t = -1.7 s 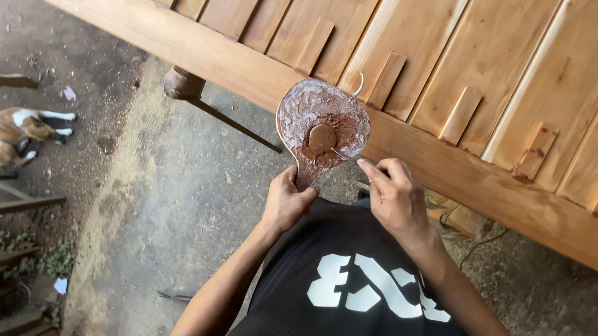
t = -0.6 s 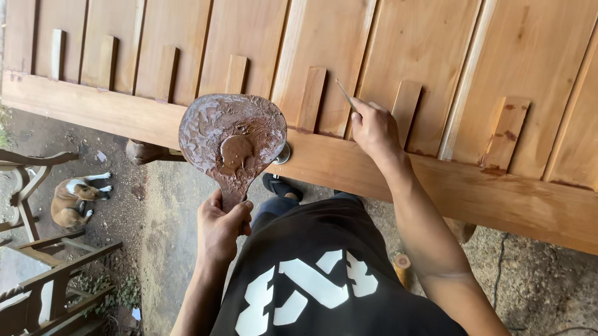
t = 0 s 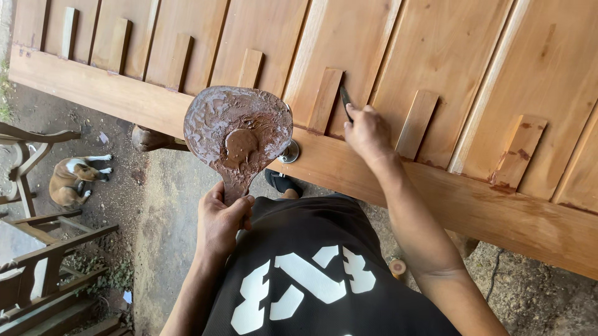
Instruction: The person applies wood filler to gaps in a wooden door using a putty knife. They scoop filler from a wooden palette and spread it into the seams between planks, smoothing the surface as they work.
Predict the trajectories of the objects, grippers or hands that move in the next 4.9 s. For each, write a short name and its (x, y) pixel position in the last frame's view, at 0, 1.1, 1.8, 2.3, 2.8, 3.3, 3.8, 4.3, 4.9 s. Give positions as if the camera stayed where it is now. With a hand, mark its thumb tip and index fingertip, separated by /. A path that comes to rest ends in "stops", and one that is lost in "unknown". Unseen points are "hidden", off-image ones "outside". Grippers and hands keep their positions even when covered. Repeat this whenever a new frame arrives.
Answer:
wooden paddle palette with brown filler: (237, 136) (243, 136) (238, 141) (242, 131) (241, 132) (244, 132) stops
narrow metal putty knife: (349, 105) (375, 84) (375, 74) (371, 100) (371, 106) (365, 101) (359, 92) (374, 108) (372, 91)
left hand: (250, 198)/(246, 194) (258, 200)/(256, 192) (255, 203)/(251, 201) (256, 197)/(254, 192) (257, 196)/(254, 194) (260, 196)/(256, 195) stops
right hand: (350, 120)/(353, 102) (383, 100)/(373, 91) (388, 76)/(377, 73) (374, 108)/(373, 95) (373, 115)/(370, 101) (376, 112)/(365, 101) (360, 102)/(357, 86) (376, 109)/(363, 96) (383, 95)/(369, 86)

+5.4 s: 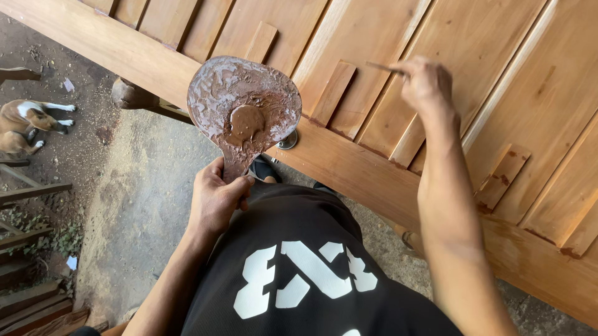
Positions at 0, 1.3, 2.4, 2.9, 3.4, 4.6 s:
wooden paddle palette with brown filler: (244, 109) (239, 109) (258, 109) (278, 101) (279, 108) (235, 108)
narrow metal putty knife: (394, 71) (384, 82) (367, 115) (344, 141) (318, 156) (368, 107)
left hand: (250, 178)/(244, 176) (248, 178)/(243, 176) (261, 176)/(256, 175) (275, 172)/(272, 162) (275, 177)/(273, 166) (248, 178)/(242, 175)
right hand: (405, 72)/(389, 66) (388, 87)/(386, 70) (375, 115)/(361, 104) (352, 152)/(345, 140) (327, 166)/(311, 152) (365, 115)/(363, 102)

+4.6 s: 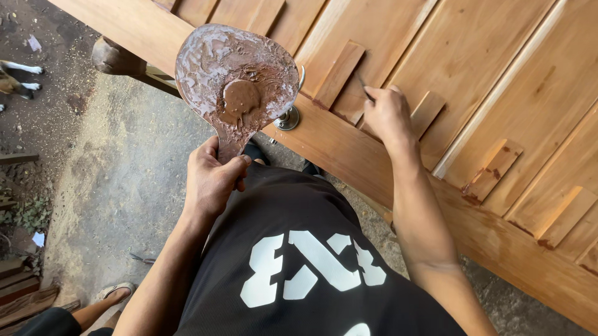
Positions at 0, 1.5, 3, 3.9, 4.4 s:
wooden paddle palette with brown filler: (236, 83) (251, 77) (233, 79) (244, 88) (235, 85)
narrow metal putty knife: (368, 94) (370, 106) (352, 117) (384, 66) (390, 64)
left hand: (246, 158)/(239, 155) (257, 152)/(253, 146) (245, 153)/(239, 150) (251, 159)/(245, 158) (245, 157)/(238, 157)
right hand: (365, 102)/(363, 89) (379, 113)/(369, 107) (355, 114)/(356, 109) (389, 68)/(385, 60) (391, 66)/(383, 59)

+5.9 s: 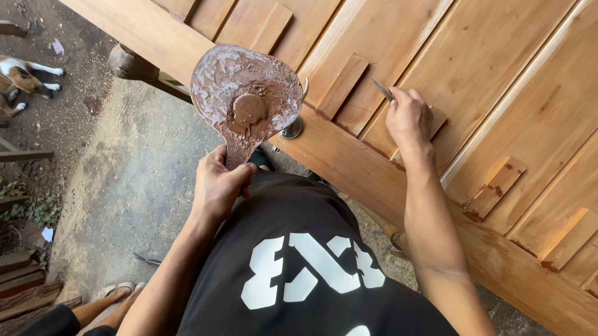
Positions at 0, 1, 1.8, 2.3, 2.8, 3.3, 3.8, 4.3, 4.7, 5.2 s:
wooden paddle palette with brown filler: (246, 98) (235, 97) (232, 99) (235, 97) (231, 98) (233, 98) (225, 98) (197, 108) (229, 93) (221, 87)
narrow metal putty knife: (388, 94) (384, 81) (373, 97) (346, 128) (341, 130) (336, 126) (335, 125) (377, 134) (315, 128) (232, 128)
left hand: (251, 166)/(247, 162) (243, 165)/(238, 163) (243, 168)/(237, 166) (245, 164)/(241, 162) (243, 165)/(239, 162) (244, 164)/(240, 162) (237, 166)/(231, 166) (218, 169)/(212, 167) (236, 157)/(234, 151) (212, 155)/(217, 144)
right hand: (392, 99)/(391, 89) (386, 81)/(389, 68) (381, 103)/(378, 90) (355, 140)/(349, 127) (348, 144)/(344, 130) (342, 140)/(339, 128) (340, 134)/(335, 124) (378, 137)/(374, 125) (323, 141)/(312, 124) (253, 145)/(234, 124)

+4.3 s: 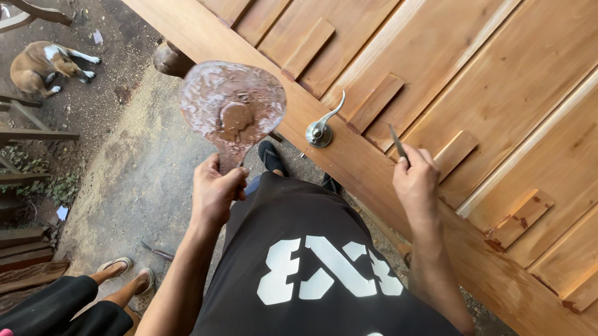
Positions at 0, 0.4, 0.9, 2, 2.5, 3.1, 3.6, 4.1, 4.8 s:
wooden paddle palette with brown filler: (233, 109) (265, 98) (258, 91) (215, 116) stops
narrow metal putty knife: (402, 152) (346, 140) (266, 132) (351, 71) (357, 55) (348, 63) (359, 50) (343, 60) (333, 72)
left hand: (245, 169)/(239, 167) (263, 160)/(261, 154) (241, 155)/(246, 145) (239, 174)/(236, 172) stops
right hand: (402, 156)/(400, 143) (352, 153)/(343, 136) (284, 150)/(269, 128) (352, 75)/(336, 74) (356, 57)/(344, 66) (349, 67)/(337, 71) (369, 44)/(351, 51) (350, 54)/(337, 61) (341, 67)/(328, 74)

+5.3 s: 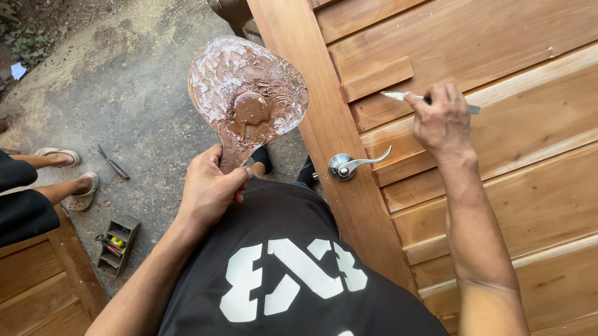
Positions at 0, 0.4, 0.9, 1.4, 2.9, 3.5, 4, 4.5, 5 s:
narrow metal putty knife: (420, 100) (410, 92) (412, 93) (398, 116) (432, 96) (423, 101) (416, 111) (410, 107) (423, 108)
left hand: (246, 169)/(245, 165) (246, 170)/(244, 165) (247, 171)/(243, 169) (247, 169)/(243, 166) (246, 170)/(242, 165) (238, 169)/(232, 166) (245, 167)/(241, 164) stops
right hand: (421, 100)/(408, 95) (408, 93)/(389, 93) (415, 92)/(394, 91) (397, 125)/(398, 109) (433, 98)/(415, 94) (424, 98)/(412, 96) (414, 121)/(418, 106) (408, 117)/(413, 103) (421, 121)/(425, 104)

